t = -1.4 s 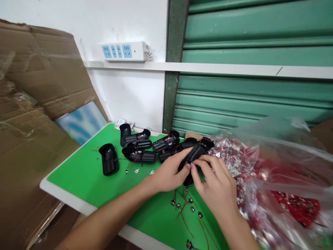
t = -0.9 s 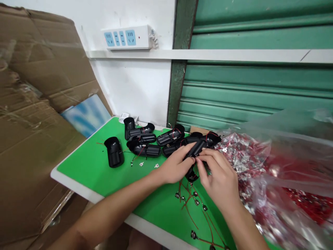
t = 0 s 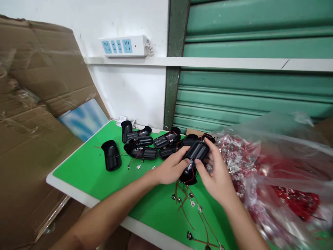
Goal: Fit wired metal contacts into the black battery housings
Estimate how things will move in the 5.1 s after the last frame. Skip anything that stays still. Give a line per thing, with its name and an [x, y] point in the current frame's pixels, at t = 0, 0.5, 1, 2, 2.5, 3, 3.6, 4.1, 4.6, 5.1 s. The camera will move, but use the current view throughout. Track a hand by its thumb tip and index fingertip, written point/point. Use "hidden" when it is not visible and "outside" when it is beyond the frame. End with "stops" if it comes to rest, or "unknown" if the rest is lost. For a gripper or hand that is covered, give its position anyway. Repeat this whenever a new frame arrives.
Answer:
black battery housing: [194, 157] [193, 157] [192, 157] [178, 141] [184, 148] [188, 156] stops
metal contact with red wire: [191, 167] [189, 168] hidden hidden [182, 155] [187, 164] [188, 164] [188, 164] [188, 169] hidden
metal contact with red wire: hidden hidden hidden [175, 177] [198, 156] [201, 155] [197, 157] [194, 158] [190, 159] [193, 167]
left hand: [191, 160]/[198, 151] [190, 161]/[194, 152] [188, 160]/[192, 152] [178, 140]/[180, 138] [180, 141]/[183, 146] [186, 149]/[188, 156] [186, 149]/[189, 157] [186, 150]/[189, 157] [187, 154]/[188, 155] [191, 159]/[192, 152]
right hand: [197, 159]/[204, 138] [192, 160]/[200, 139] [191, 160]/[199, 139] [176, 176]/[176, 182] [198, 159]/[199, 156] [197, 158]/[199, 156] [194, 159]/[193, 158] [193, 158]/[192, 157] [192, 160]/[190, 158] [194, 158]/[199, 141]

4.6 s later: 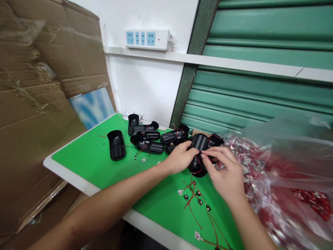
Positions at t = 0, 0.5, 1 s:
metal contact with red wire: [202, 153] [204, 163] [204, 163]
left hand: [197, 150]/[199, 151] [203, 153]/[203, 148] [203, 154]/[200, 147]
right hand: [204, 155]/[202, 153] [206, 154]/[211, 138] [206, 153]/[210, 138]

